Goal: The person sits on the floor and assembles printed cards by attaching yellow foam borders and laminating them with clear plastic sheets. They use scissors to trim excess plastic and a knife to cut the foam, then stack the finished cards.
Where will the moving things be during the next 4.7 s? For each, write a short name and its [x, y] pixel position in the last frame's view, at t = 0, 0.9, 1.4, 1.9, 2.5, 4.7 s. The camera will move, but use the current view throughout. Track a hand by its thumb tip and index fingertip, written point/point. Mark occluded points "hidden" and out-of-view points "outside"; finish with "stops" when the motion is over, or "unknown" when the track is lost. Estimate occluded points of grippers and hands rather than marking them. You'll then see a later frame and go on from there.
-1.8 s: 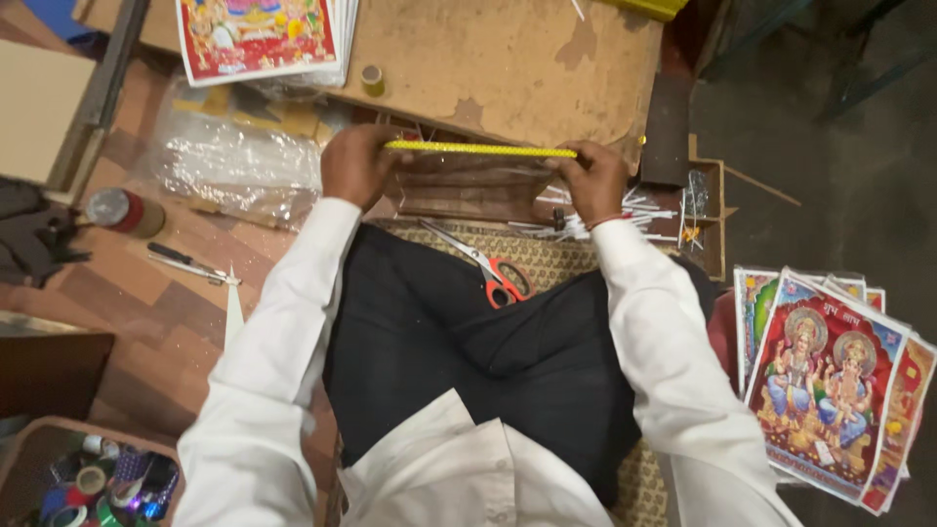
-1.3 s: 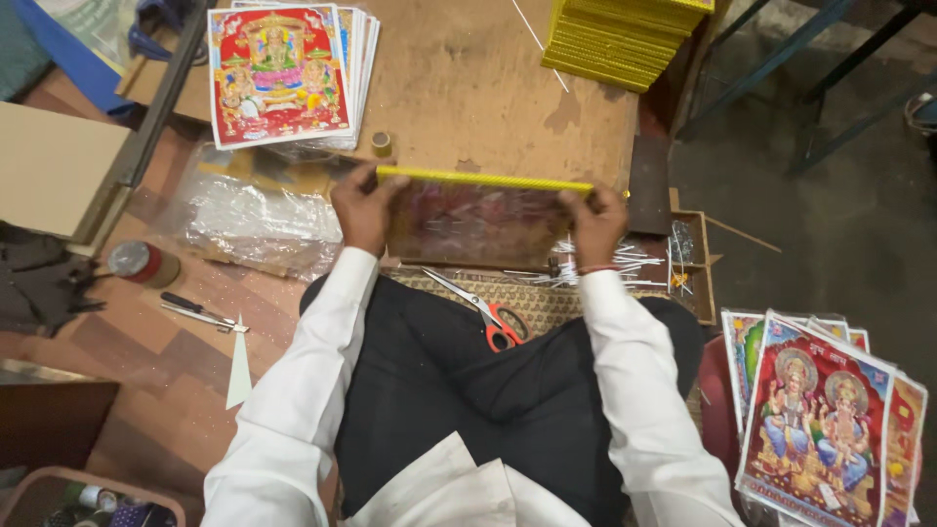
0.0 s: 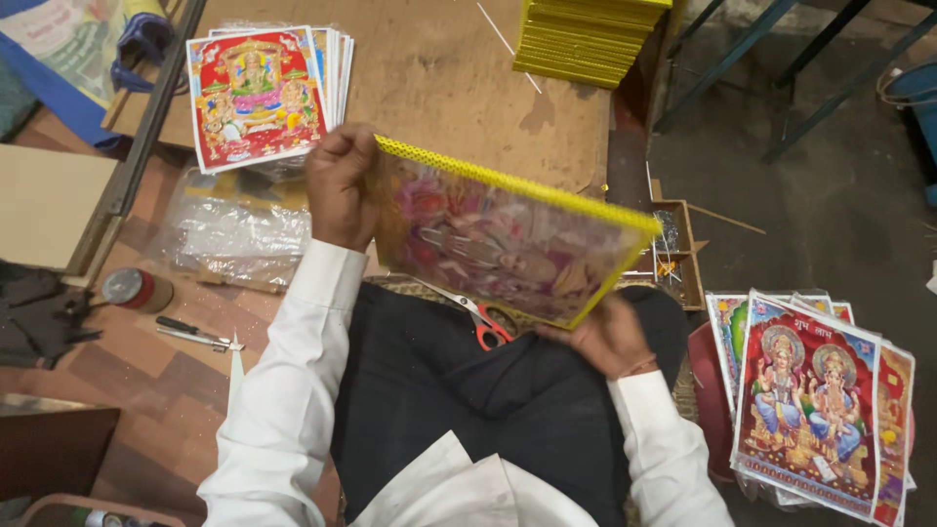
yellow-bordered laminated card: [501, 242] outside [599, 32] hidden hidden hidden
tan cardboard backing sheet: [48, 205] [48, 205] [48, 205] [48, 205] [48, 205] [95, 144]
left hand: [368, 135]/[373, 137] [509, 22]/[510, 5] unknown
right hand: [599, 286]/[564, 272] [647, 61]/[662, 26] [657, 29]/[666, 25] [656, 39]/[667, 24] [536, 304]/[533, 287] [505, 258]/[517, 219]

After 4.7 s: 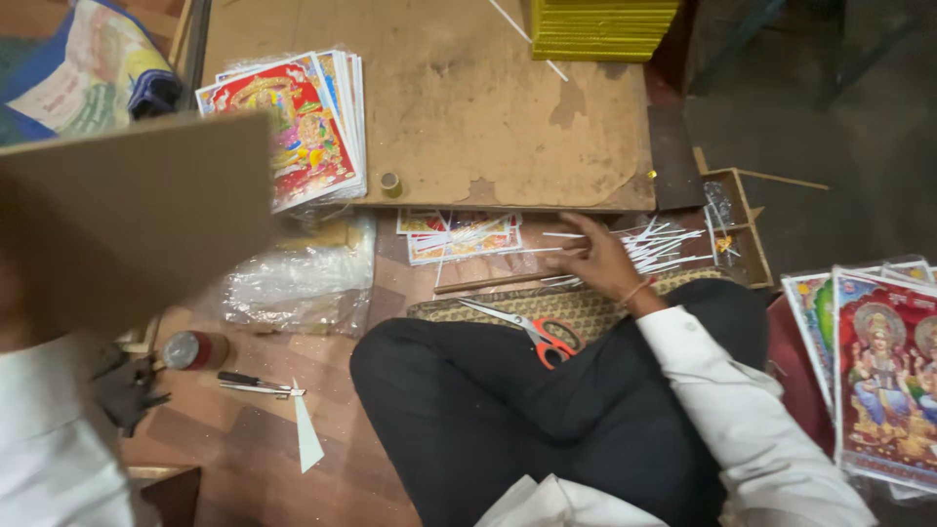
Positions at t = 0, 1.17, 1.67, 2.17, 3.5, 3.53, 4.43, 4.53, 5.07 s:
tan cardboard backing sheet: [139, 220] [536, 205] [516, 170] [502, 171] stops
red deity print with white border: [293, 129] [293, 129] [293, 129] [293, 129] [283, 165] [282, 167] [300, 156] [428, 105] [487, 189]
left hand: [54, 171]/[51, 160] [452, 194]/[434, 178] [493, 247]/[485, 244] [432, 253]/[431, 250] [281, 191]/[284, 188] [280, 191]/[284, 191] [315, 124]/[315, 132] [423, 158]/[423, 158] [479, 252]/[456, 244]
right hand: [555, 262]/[562, 218] [633, 213]/[611, 209] [554, 224]/[543, 225] [559, 278]/[560, 270] [745, 352]/[755, 347] [746, 351]/[755, 347] [733, 351]/[740, 343] [723, 344]/[731, 337] [553, 354]/[550, 339]

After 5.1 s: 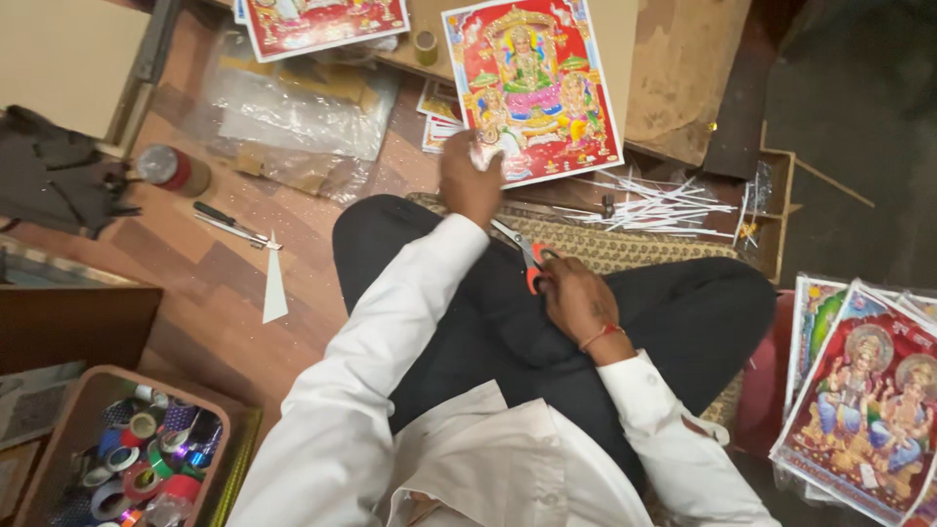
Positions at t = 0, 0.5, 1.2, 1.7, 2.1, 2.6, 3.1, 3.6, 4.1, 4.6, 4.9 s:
red deity print with white border: [533, 85] [554, 108] [565, 99] [553, 78] [554, 83] [558, 81] [559, 78] [534, 92] [536, 106] [523, 118] [528, 125]
orange-handled scissors: [530, 256] [526, 275] [521, 306] [516, 298] [516, 298] [516, 298] [516, 298] [516, 298] [510, 303] [574, 282] [573, 258]
left hand: [501, 155]/[480, 139] [525, 171]/[524, 175] [475, 123]/[478, 113] [478, 122]/[470, 102] [490, 151]/[499, 105] [498, 150]/[502, 105] [503, 155]/[502, 109] [478, 147]/[469, 137] [481, 150]/[469, 145] [552, 177]/[553, 178] [564, 178]/[565, 176]
right hand: [544, 282]/[546, 267] [522, 278]/[527, 268] [525, 321]/[525, 303] [593, 179]/[608, 134] [595, 177]/[613, 138] [597, 177]/[619, 135] [598, 173]/[621, 134] [575, 194]/[594, 162] [512, 328]/[524, 289] [584, 284]/[551, 286] [583, 255]/[554, 257]

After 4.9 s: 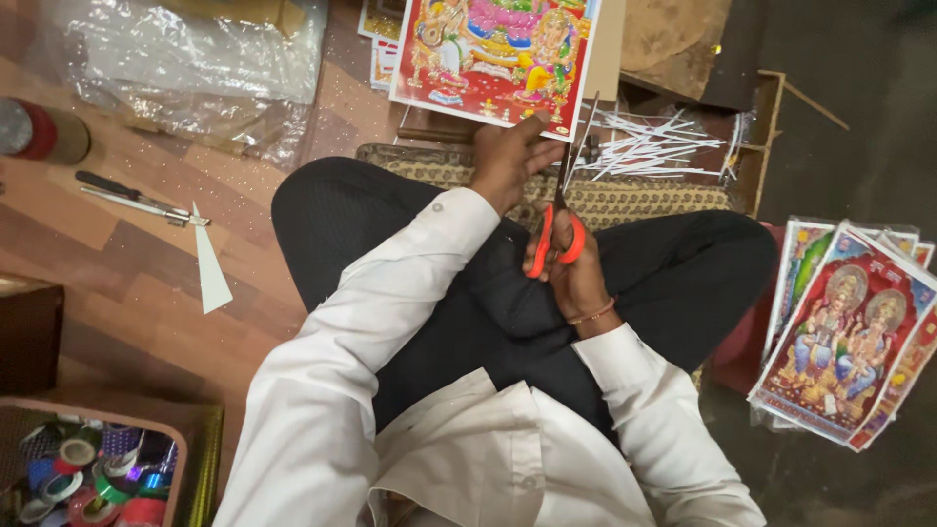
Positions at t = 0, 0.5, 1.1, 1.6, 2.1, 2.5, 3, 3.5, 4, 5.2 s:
red deity print with white border: [495, 44] [496, 52] [497, 50] [504, 46] [542, 61] [544, 61] [566, 73] [574, 78] [573, 74] [562, 98]
orange-handled scissors: [558, 212] [556, 212] [555, 213] [557, 217] [570, 218] [570, 218] [591, 209] [605, 198] [612, 189] [623, 183]
left hand: [544, 115]/[543, 111] [542, 122]/[543, 117] [542, 125]/[545, 120] [545, 125]/[549, 124] [561, 154]/[560, 145] [561, 157]/[560, 146] [569, 172]/[569, 159] [572, 177]/[573, 161] [573, 177]/[574, 159] [552, 202]/[549, 186]
right hand: [570, 211]/[535, 211] [553, 215]/[535, 206] [546, 219]/[534, 208] [543, 220]/[535, 211] [575, 200]/[553, 200] [568, 201]/[554, 209] [609, 180]/[583, 193] [624, 165]/[596, 179] [633, 151]/[610, 170] [637, 147]/[616, 166]

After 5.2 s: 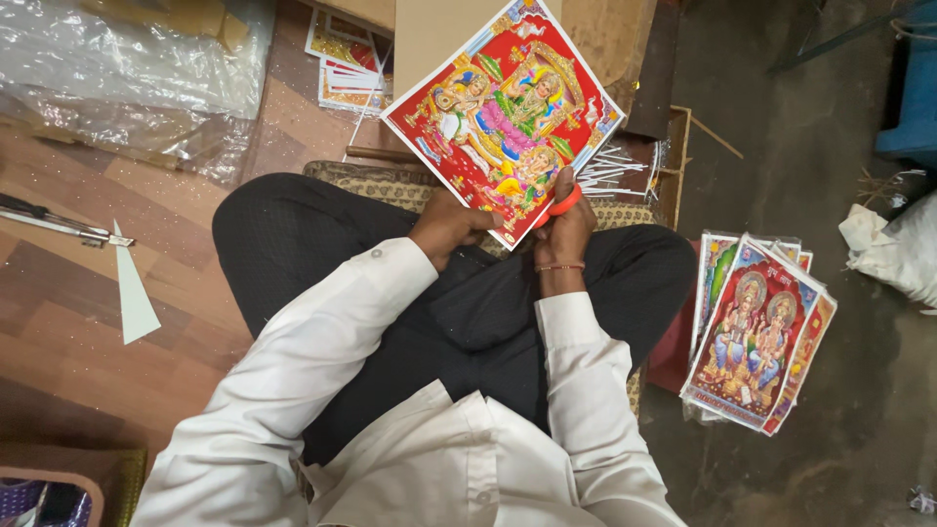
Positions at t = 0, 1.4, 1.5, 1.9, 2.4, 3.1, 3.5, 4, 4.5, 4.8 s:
red deity print with white border: [504, 123] [468, 68] [468, 67] [466, 72] [466, 71] [471, 74] [483, 80] [484, 86] stops
orange-handled scissors: [561, 202] [534, 237] [531, 235] [525, 236] [525, 234] [524, 237] [530, 240] stops
left hand: [498, 220]/[494, 204] [533, 147]/[531, 149] [528, 151]/[528, 149] [522, 155]/[524, 152] [523, 155]/[525, 152] [526, 159]/[527, 152] [528, 176]/[528, 172] [531, 181]/[530, 175] [522, 196]/[522, 183] [518, 199]/[518, 187]
right hand: [572, 170]/[554, 187] [551, 232]/[515, 232] [544, 236]/[510, 236] [530, 230]/[505, 230] [523, 229]/[503, 230] [512, 235]/[504, 231] [536, 220]/[516, 229] [541, 216]/[520, 230] [550, 208]/[524, 224] [549, 206]/[525, 228]

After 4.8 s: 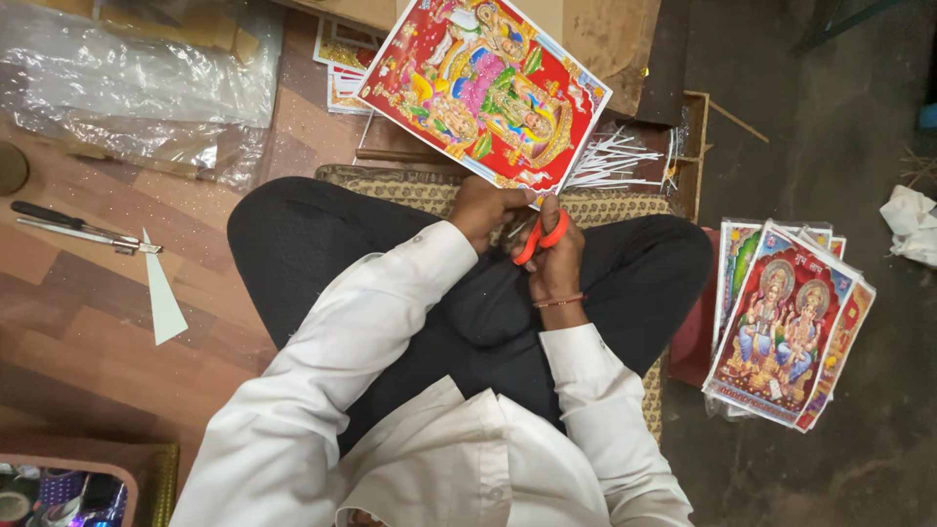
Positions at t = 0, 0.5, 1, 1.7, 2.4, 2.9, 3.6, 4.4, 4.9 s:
red deity print with white border: [483, 85] [496, 105] [483, 91] [490, 111] [467, 57] [450, 33] [445, 46] [452, 69] [452, 72]
orange-handled scissors: [545, 228] [558, 216] [543, 223] [580, 205] [566, 201] [555, 194] [527, 205] [518, 214] [519, 216]
left hand: [528, 194]/[528, 181] [527, 208]/[528, 190] [520, 191]/[524, 181] [529, 214]/[529, 195] [468, 172]/[459, 159] [383, 120]/[354, 98] [483, 127]/[486, 127] [503, 131]/[504, 128] [504, 134]/[504, 132]
right hand: [559, 199]/[535, 222] [575, 183]/[553, 201] [562, 221]/[523, 228] [590, 173]/[563, 173] [570, 177]/[556, 192] [541, 187]/[535, 192] [536, 206]/[506, 209] [520, 211]/[498, 213] [512, 214]/[498, 215]

